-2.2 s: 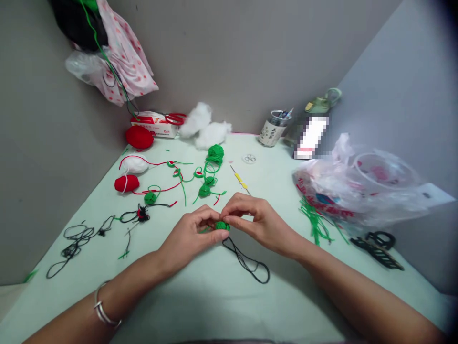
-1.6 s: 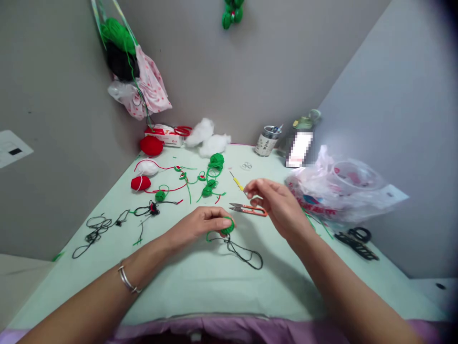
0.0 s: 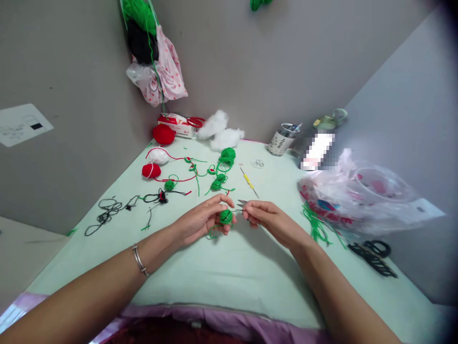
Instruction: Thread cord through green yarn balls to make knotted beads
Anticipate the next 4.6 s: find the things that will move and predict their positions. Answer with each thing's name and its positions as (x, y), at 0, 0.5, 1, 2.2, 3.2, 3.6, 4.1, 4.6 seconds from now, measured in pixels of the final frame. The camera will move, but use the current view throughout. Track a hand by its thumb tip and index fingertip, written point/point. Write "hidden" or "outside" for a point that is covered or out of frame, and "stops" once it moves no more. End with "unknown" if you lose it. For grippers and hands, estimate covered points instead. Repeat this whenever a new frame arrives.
small green yarn ball: (226, 217) (242, 224) (240, 224) (232, 215) (227, 215) (225, 227) stops
black cord: (237, 211) (249, 200) (256, 191) (258, 188) (258, 188) (248, 191) (243, 191) (247, 174)
orange thread snips: (245, 205) (245, 205) (245, 205) (238, 214) (240, 218) (252, 229) stops
left hand: (231, 206)/(232, 208) (245, 226)/(251, 223) (240, 218)/(249, 220) (233, 223)/(239, 203) (230, 221)/(237, 199) (228, 207)/(231, 197) (229, 203)/(232, 197) (170, 149)/(169, 160)
right hand: (244, 208)/(244, 220) (256, 190)/(264, 202) (262, 171)/(262, 181) (243, 218)/(240, 223) (245, 219)/(243, 220) (258, 184)/(254, 189) (246, 173)/(251, 168) (285, 165)/(289, 167)

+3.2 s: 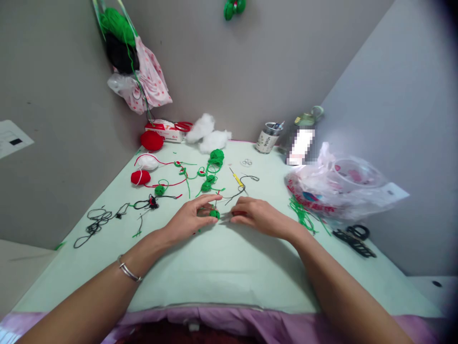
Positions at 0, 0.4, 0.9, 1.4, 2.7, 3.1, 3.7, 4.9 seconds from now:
small green yarn ball: (215, 214) (213, 225) stops
black cord: (243, 185) (236, 190) (233, 190) (230, 173) (270, 177) (161, 163) hidden hidden
orange thread snips: (229, 216) (242, 226) stops
left hand: (219, 220)/(225, 198) (216, 206)/(219, 196) (217, 202)/(220, 196) (154, 154)/(153, 165) (259, 207)/(259, 198) (152, 135)/(155, 150) unknown
right hand: (234, 216)/(233, 218) (246, 182)/(243, 187) (236, 172)/(239, 167) (270, 162)/(274, 164) (293, 144)/(298, 148) (291, 162)/(296, 165) (269, 170)/(272, 172) (243, 182)/(242, 185)

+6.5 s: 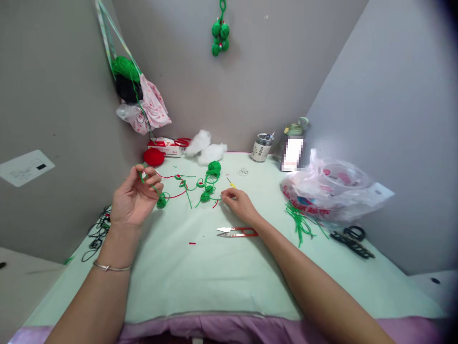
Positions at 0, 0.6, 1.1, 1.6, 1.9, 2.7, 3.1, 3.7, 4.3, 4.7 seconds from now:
small green yarn ball: (162, 202) (162, 209) (173, 214) (184, 222) (191, 225) (192, 220) stops
small green yarn ball: (205, 197) (202, 198) (205, 201) (204, 188) stops
small green yarn ball: (210, 190) (206, 190) (216, 188) (225, 185) stops
left hand: (137, 167)/(138, 169) (125, 166)/(126, 169) (146, 170)/(146, 173) (172, 179)/(172, 184) (186, 187)/(188, 193) (209, 206)/(207, 210) (219, 212)/(223, 212) (183, 186)/(183, 189) (165, 157)/(167, 151) (162, 121)/(161, 114)
right hand: (223, 199)/(223, 202) (207, 194)/(206, 197) (214, 203)/(213, 206) (223, 197)/(223, 201) (223, 197)/(222, 200) (244, 202)/(239, 202) (223, 213)/(221, 216) (231, 203)/(230, 208) (229, 208)/(229, 213) (227, 212)/(225, 217)

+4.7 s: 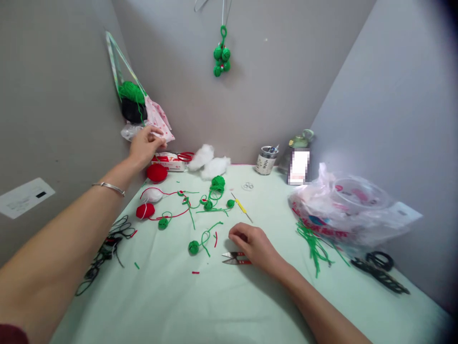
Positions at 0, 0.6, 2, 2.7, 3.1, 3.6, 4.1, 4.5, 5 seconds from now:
small metal ring: hidden hidden (247, 186) (230, 227) (225, 234) (224, 239) stops
left hand: (166, 140)/(165, 133) (169, 134)/(167, 134) (208, 236)/(213, 240) (225, 233)/(228, 234) (225, 235)/(224, 244) (225, 240)/(228, 243) (225, 241)/(227, 245) (226, 243)/(228, 248) (226, 242)/(223, 249)
right hand: (233, 236)/(231, 241) (234, 238)/(231, 245) (246, 188)/(248, 183) (235, 222)/(230, 222) (228, 238)/(223, 223) (221, 247)/(218, 239) (219, 244)/(218, 243) (219, 247)/(219, 246) (227, 239)/(222, 238)

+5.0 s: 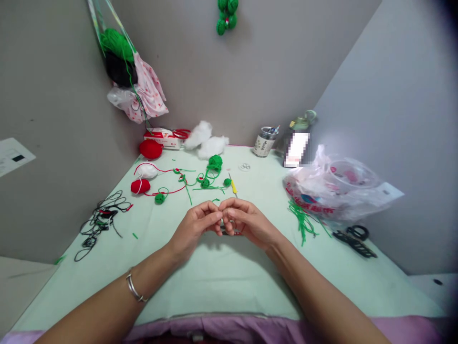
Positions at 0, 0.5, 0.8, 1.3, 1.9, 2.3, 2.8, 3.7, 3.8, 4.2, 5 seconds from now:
left hand: (226, 213)/(222, 219) (227, 214)/(225, 220) (228, 218)/(229, 225) (228, 218)/(231, 225) (225, 216)/(229, 222) (224, 216)/(228, 219) (224, 216)/(228, 216) (225, 212)/(228, 214) (225, 212)/(227, 214) (224, 214)/(228, 214) (225, 217)/(226, 218)
right hand: (227, 209)/(220, 210) (224, 216)/(220, 214) (227, 217)/(223, 217) (228, 217)/(226, 219) (225, 224)/(224, 219) (226, 219)/(222, 217) (225, 219)/(222, 216) (227, 217)/(222, 219) (228, 217)/(223, 219) (228, 216)/(224, 221) (226, 219)/(223, 225)

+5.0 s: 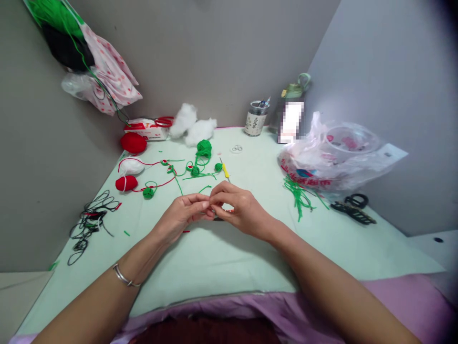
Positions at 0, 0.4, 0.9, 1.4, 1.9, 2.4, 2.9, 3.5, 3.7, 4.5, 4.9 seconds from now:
orange thread snips: (219, 218) (219, 218) (219, 218) (219, 218) (219, 218) (219, 218) (219, 218) (229, 205) (226, 195) (212, 204) (213, 203)
small metal ring: (210, 204) (210, 201) (210, 202) (211, 204) (210, 199) (211, 201) (210, 200) (203, 194) (201, 193) (205, 199) (205, 199)
left hand: (212, 203)/(214, 204) (213, 201)/(212, 203) (214, 202)/(212, 204) (213, 204)/(211, 206) (210, 197)/(208, 201) (210, 198)/(209, 201) (210, 199)/(207, 198) (203, 193)/(202, 192) (202, 191)/(200, 191) (205, 195)/(205, 198) (205, 195)/(205, 198)
right hand: (213, 206)/(211, 211) (213, 205)/(211, 209) (213, 204)/(211, 209) (212, 205)/(212, 211) (214, 193)/(212, 201) (212, 198)/(213, 200) (220, 195)/(215, 190) (234, 212)/(229, 210) (229, 201)/(220, 198) (220, 203)/(220, 220) (219, 202)/(228, 221)

